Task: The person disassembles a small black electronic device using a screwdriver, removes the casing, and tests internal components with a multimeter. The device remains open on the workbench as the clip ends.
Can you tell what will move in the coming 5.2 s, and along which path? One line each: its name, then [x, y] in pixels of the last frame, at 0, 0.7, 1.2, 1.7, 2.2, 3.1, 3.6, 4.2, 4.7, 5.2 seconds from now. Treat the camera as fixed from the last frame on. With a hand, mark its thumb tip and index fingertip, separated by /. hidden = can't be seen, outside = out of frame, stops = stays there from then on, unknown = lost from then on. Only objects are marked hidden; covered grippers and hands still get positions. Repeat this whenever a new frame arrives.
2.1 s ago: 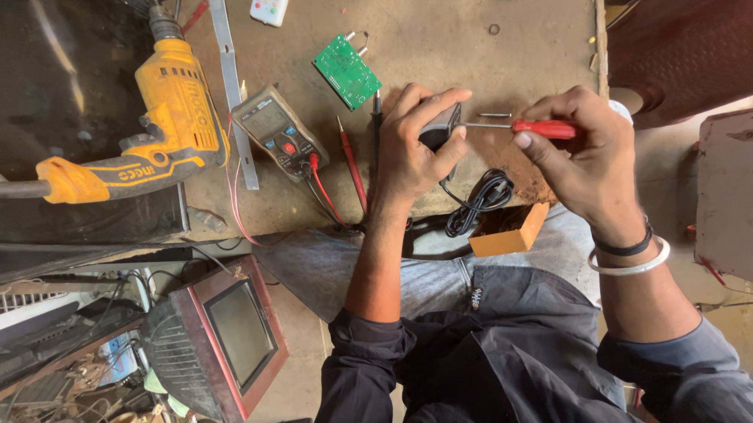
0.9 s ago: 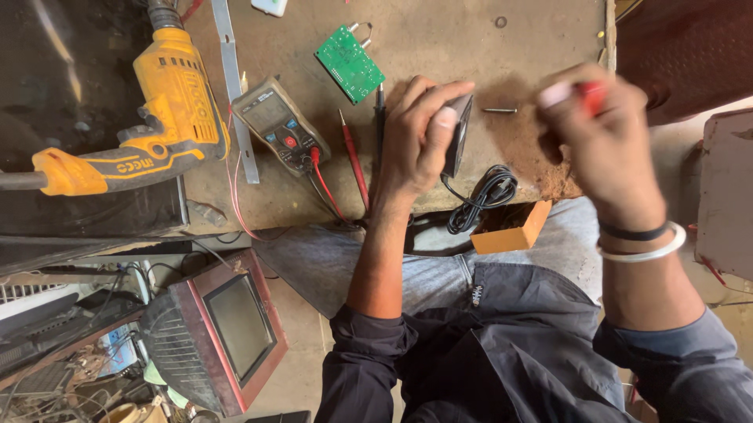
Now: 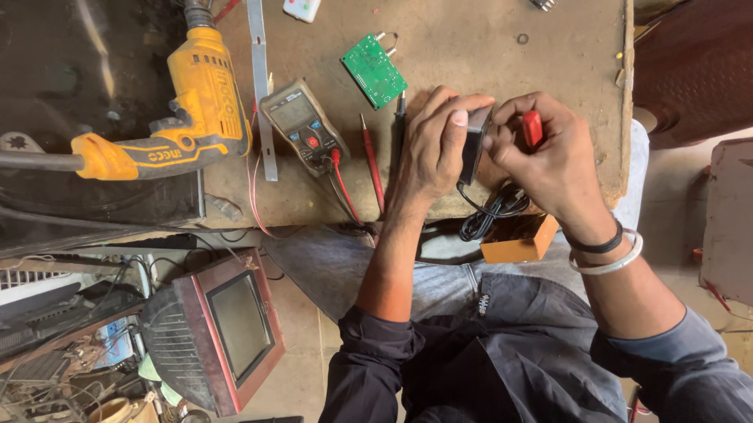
red-handled screwdriver: [532, 129] [644, 105] [579, 132] [556, 139] [558, 138] [554, 148] [555, 147] [548, 148] stops
left hand: [459, 110]/[484, 97] [459, 107]/[485, 102] [457, 107]/[480, 112] [455, 113]/[474, 119] [456, 111]/[477, 119] [459, 113]/[476, 117] [455, 116]/[472, 120] [451, 114]/[472, 120] [450, 119]/[468, 120] [448, 119]/[468, 120]
right hand: [490, 137]/[496, 128] [621, 93]/[605, 94] [586, 129]/[584, 132] [569, 134]/[564, 135] [575, 132]/[568, 137] [545, 151]/[568, 147] [546, 153]/[564, 151] [542, 152]/[560, 146] [535, 151]/[555, 145] [538, 150]/[551, 147]

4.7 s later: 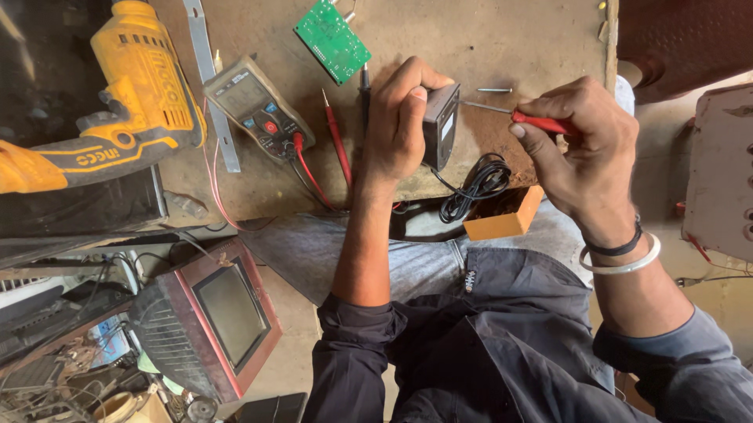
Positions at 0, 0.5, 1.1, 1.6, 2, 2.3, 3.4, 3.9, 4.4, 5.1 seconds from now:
right hand: [510, 120]/[531, 111] [512, 118]/[526, 114] [513, 123]/[536, 106] [509, 125]/[532, 104] [507, 124]/[521, 107] [517, 111]/[519, 116] [512, 106]/[522, 113] [517, 97]/[523, 108] [511, 109]/[525, 109] [532, 106]/[536, 101]

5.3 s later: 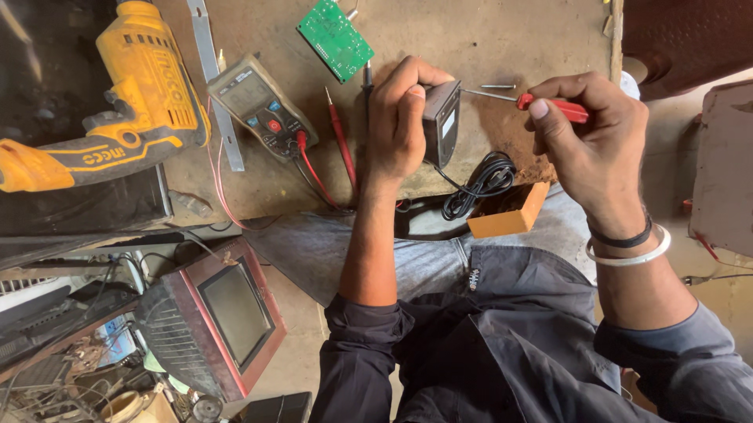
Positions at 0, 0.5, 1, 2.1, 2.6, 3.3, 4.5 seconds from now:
right hand: [534, 100]/[536, 98] [531, 95]/[537, 103] [547, 75]/[543, 110] [537, 78]/[540, 103] [529, 103]/[539, 104] [524, 103]/[547, 89] [525, 89]/[544, 71]

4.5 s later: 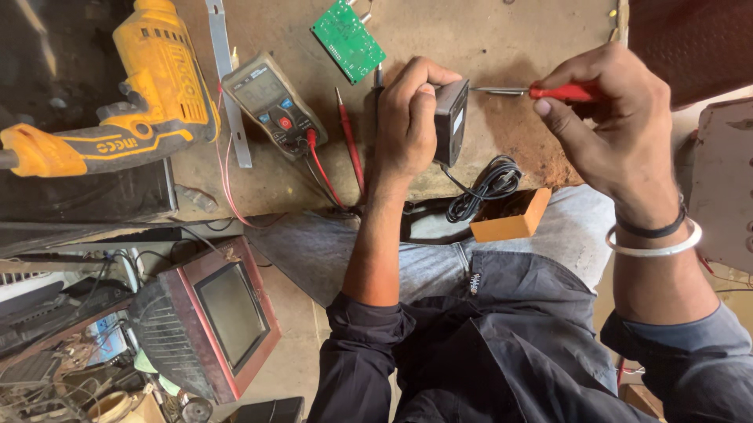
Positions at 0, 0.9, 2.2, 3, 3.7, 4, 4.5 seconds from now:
red-handled screwdriver: [539, 92] [536, 94] [509, 91] [592, 56] [536, 111] [535, 104] [530, 109]
right hand: [540, 93]/[558, 76] [539, 101]/[558, 84] [472, 90]/[480, 86] [574, 52]/[572, 53] [545, 105]/[577, 73] [546, 96]/[561, 74] [542, 93]/[544, 106]

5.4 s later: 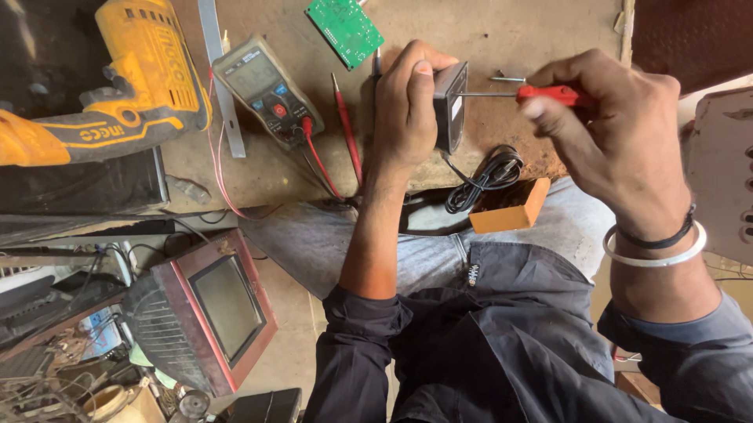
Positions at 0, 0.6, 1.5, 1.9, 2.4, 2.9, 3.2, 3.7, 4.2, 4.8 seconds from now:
red-handled screwdriver: [528, 95] [528, 100] [534, 90] [531, 96] [531, 95] [531, 96] [556, 90] [511, 103] [519, 95] [590, 54]
right hand: [532, 102]/[545, 93] [531, 97]/[544, 94] [526, 107]/[556, 76] [530, 94]/[555, 79] [535, 97]/[552, 85] [535, 96]/[554, 88] [556, 97]/[579, 79] [471, 98]/[479, 89] [488, 91]/[489, 87] [559, 44]/[572, 39]

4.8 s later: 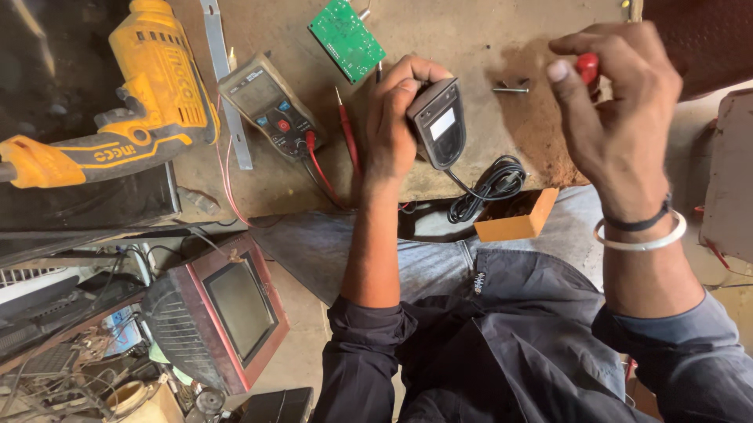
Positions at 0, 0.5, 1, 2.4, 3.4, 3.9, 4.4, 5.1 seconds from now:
red-handled screwdriver: [587, 69] [539, 98] [531, 99] [524, 111] [531, 106] [528, 104] [525, 109] [538, 94]
left hand: [407, 82]/[443, 86] [413, 72]/[447, 87] [413, 72]/[445, 87] [432, 79]/[454, 83] [447, 85]/[458, 79] [455, 90]/[457, 81] [452, 89]/[456, 79] [416, 78]/[445, 63]
right hand: [555, 60]/[569, 55] [553, 93]/[560, 90] [541, 90]/[546, 94] [516, 118]/[532, 99] [514, 114]/[540, 99] [521, 111]/[539, 106] [518, 108]/[538, 103] [537, 92]/[545, 79]

